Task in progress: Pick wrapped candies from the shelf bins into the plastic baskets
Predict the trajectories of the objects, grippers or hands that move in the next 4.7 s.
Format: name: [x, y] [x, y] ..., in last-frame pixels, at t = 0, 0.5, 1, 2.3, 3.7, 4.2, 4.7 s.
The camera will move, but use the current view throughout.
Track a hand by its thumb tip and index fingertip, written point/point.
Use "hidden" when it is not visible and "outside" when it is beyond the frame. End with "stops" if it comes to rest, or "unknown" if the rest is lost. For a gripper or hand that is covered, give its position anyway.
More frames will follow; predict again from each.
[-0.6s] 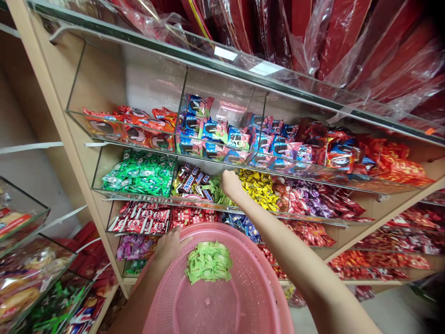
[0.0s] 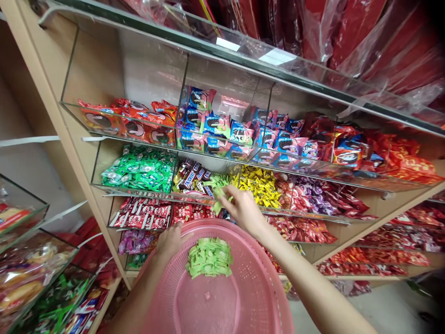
handful of light green wrapped candies: [220, 199] [210, 287] [209, 295] [201, 293] [200, 285] hidden hidden
right hand: [219, 198]/[219, 201] [212, 287]/[204, 286] [208, 294]/[207, 288] [196, 297]/[193, 286] [202, 295]/[197, 290] [214, 251]/[211, 248] [212, 256]/[209, 252]

